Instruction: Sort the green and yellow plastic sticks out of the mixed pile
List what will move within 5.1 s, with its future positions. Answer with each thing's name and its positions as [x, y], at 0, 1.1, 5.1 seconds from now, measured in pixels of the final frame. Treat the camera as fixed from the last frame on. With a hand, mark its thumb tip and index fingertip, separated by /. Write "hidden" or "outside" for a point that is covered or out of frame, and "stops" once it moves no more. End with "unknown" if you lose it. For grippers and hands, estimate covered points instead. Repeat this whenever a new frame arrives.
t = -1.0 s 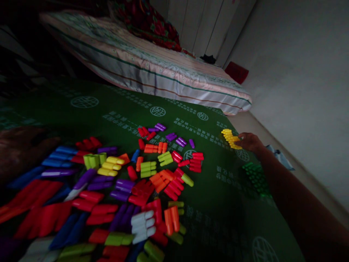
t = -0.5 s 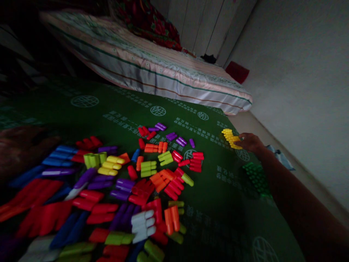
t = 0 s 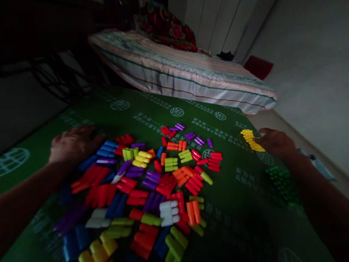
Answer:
yellow plastic stick block: [98, 250] [115, 248] [257, 149]
left hand: [100, 134]/[93, 128] [104, 140]/[100, 135] [101, 135]/[93, 129]
right hand: [249, 139]/[254, 134] outside [209, 131]/[208, 129]

